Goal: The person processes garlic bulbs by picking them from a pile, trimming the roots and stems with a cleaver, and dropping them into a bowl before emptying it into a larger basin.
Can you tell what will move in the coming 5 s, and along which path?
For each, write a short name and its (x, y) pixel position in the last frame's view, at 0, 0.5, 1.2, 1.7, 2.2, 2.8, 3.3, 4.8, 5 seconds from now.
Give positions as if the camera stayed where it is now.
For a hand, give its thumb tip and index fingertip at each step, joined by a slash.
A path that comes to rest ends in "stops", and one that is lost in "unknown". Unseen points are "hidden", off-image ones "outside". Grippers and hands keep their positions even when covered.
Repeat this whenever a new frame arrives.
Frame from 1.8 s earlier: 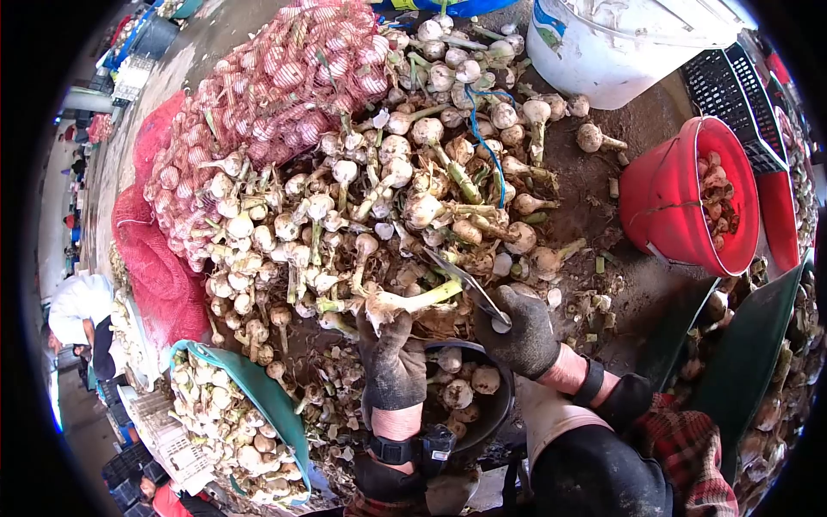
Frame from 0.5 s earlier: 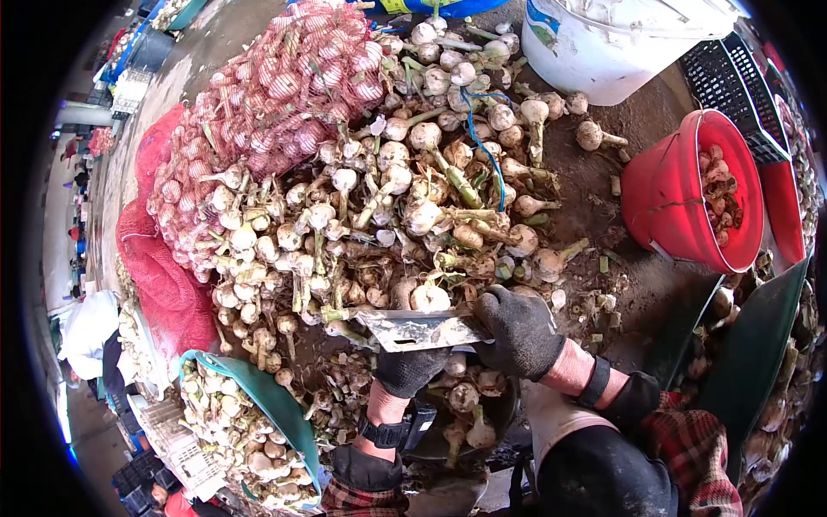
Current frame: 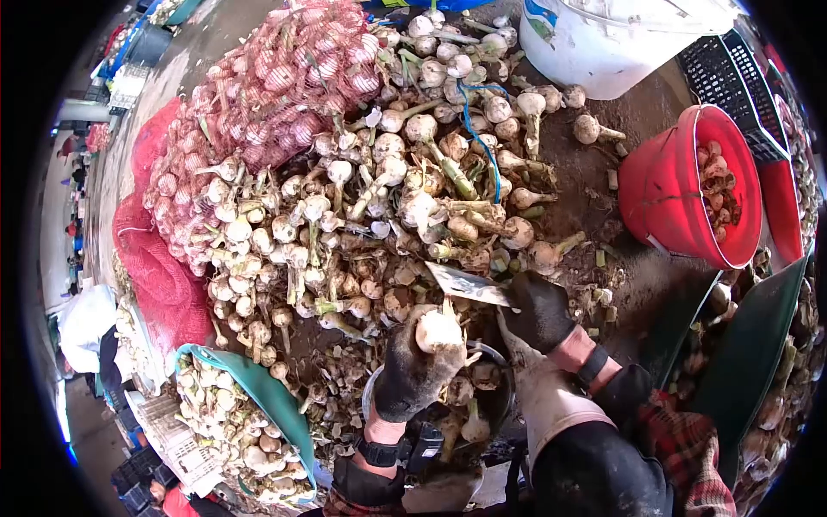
steel cleaver: (468, 286) (472, 290) (454, 279) (408, 350) (444, 358) (437, 365) (465, 280) (405, 345) (412, 354)
garlic bulb with dry stem: hidden hidden hidden (419, 305) (442, 328) (437, 334) (392, 303) hidden hidden
left hand: (458, 347)/(438, 313) (430, 340)/(431, 323) (395, 320)/(380, 293) (437, 352)/(417, 315) (454, 370)/(454, 345) (453, 370)/(447, 338) (408, 321)/(399, 289) (400, 341)/(405, 297) (437, 373)/(421, 336)
right hand: (498, 306)/(508, 295) (479, 316)/(486, 299) (484, 314)/(489, 303) (462, 340)/(475, 317) (484, 341)/(487, 315) (483, 348)/(489, 322) (482, 312)/(488, 302) (477, 335)/(487, 304) (481, 335)/(487, 308)

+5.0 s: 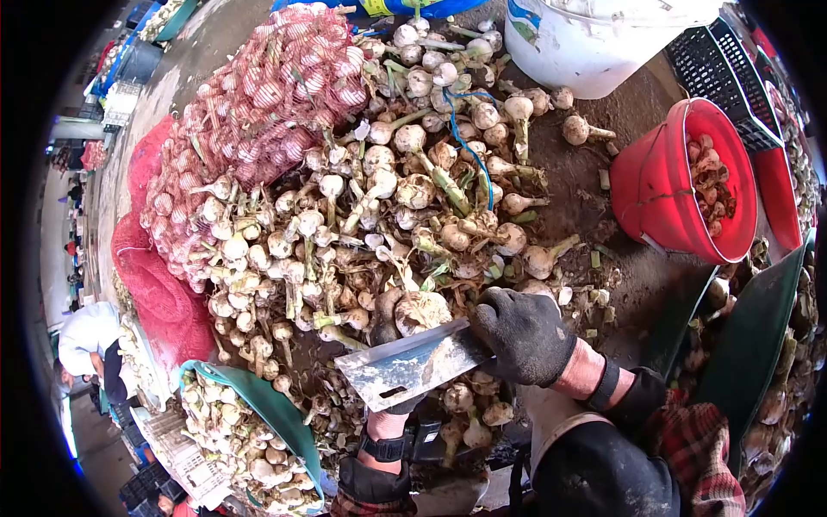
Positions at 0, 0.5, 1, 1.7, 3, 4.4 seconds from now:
steel cleaver: (407, 366) (481, 284) (488, 275) (497, 312) (481, 299) (480, 283)
large garlic bulb: (421, 314) (441, 359) (379, 321) (436, 337) hidden hidden
dirty garlic bulb with green stem: (538, 261) (538, 261) (538, 261) (538, 261) (459, 322) (388, 319)
left hand: (434, 382)/(417, 346) (470, 379)/(454, 348) (383, 324)/(385, 299) (417, 345)/(439, 313) (488, 345)/(465, 304) (412, 331)/(387, 302)
right hand: (474, 344)/(479, 318) (503, 312)/(514, 294) (500, 310)/(505, 303) (490, 337)/(504, 305) (508, 333)/(521, 304) (498, 320)/(504, 314)

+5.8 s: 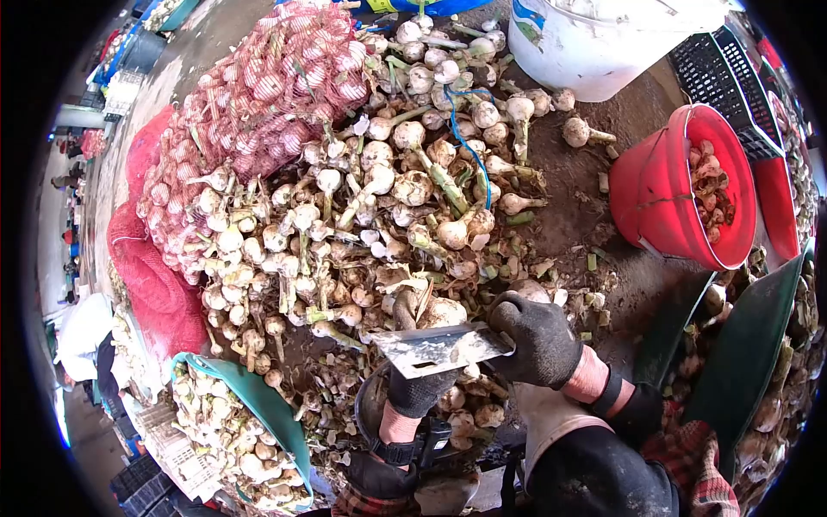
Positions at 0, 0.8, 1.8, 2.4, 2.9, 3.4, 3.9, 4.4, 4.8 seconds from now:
steel cleaver: (437, 349) (488, 281) (491, 252) (516, 248) (436, 347) (464, 281) (479, 272) (463, 260) (463, 246)
round brownish garlic bulb: (441, 315) (438, 343) hidden hidden hidden hidden hidden hidden hidden
cream garlic bulb with long stem: (452, 234) (452, 234) (452, 234) (452, 234) (449, 303) (463, 347) (405, 303) (469, 400) hidden
left hand: (458, 354)/(459, 332) (446, 357)/(433, 315) (454, 331)/(454, 303) (457, 281)/(444, 249) (456, 351)/(439, 315) (471, 350)/(460, 321) (419, 319)/(395, 287) (433, 392)/(435, 354) (448, 295)/(429, 285)
right hand: (490, 354)/(496, 327) (516, 300)/(524, 293) (496, 287)/(509, 287) (518, 288)/(529, 289) (496, 344)/(504, 317) (502, 307)/(512, 295) (492, 309)/(495, 298) (494, 282)/(500, 272) (482, 281)/(490, 270)

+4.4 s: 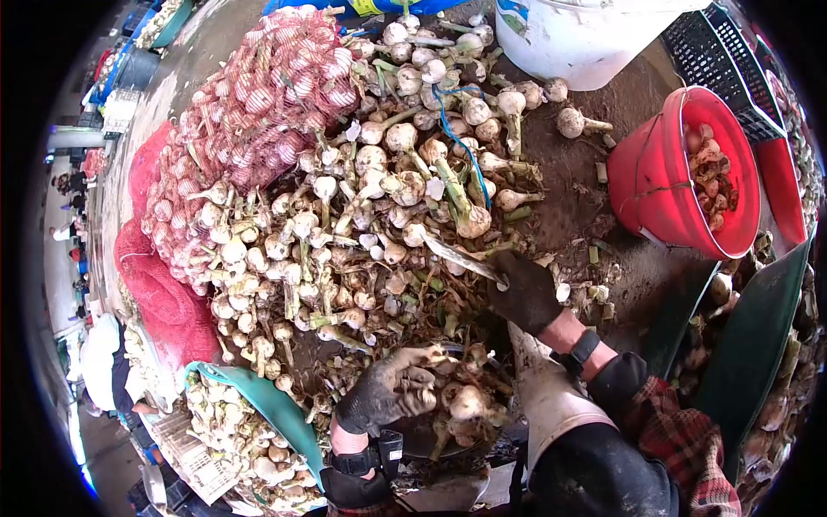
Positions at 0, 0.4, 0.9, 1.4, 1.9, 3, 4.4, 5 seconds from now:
steel cleaver: (459, 260) (458, 246) (419, 340) (478, 276) (470, 284) (475, 276) (436, 295) (432, 310)
tan garlic bulb with green stem: (455, 261) (455, 261) (428, 306) (426, 342) (420, 327) hidden hidden hidden
small garlic bulb with green stem: (353, 318) (353, 318) (353, 318) (353, 318) (353, 318) hidden (383, 346) hidden
left hand: (431, 393)/(433, 355) (444, 297)/(425, 287) (460, 333)/(444, 305) (465, 361)/(432, 317) (441, 337)/(433, 308) (351, 331)/(346, 306) (389, 361)/(399, 335) (335, 335)/(318, 338)
right hand: (491, 281)/(497, 270) (479, 280)/(487, 268) (477, 338)/(483, 313) (507, 295)/(516, 283) (490, 311)/(497, 302) (490, 306)/(500, 297) (457, 325)/(464, 314) (460, 333)/(467, 325)

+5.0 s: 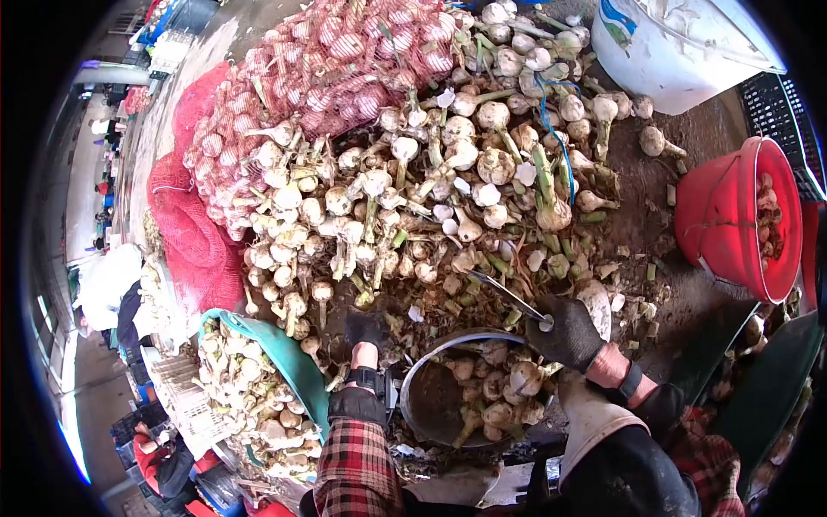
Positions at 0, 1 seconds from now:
steel cleaver: (507, 296) (473, 338)
left hand: (376, 305)/(356, 305) (484, 343)/(480, 313)

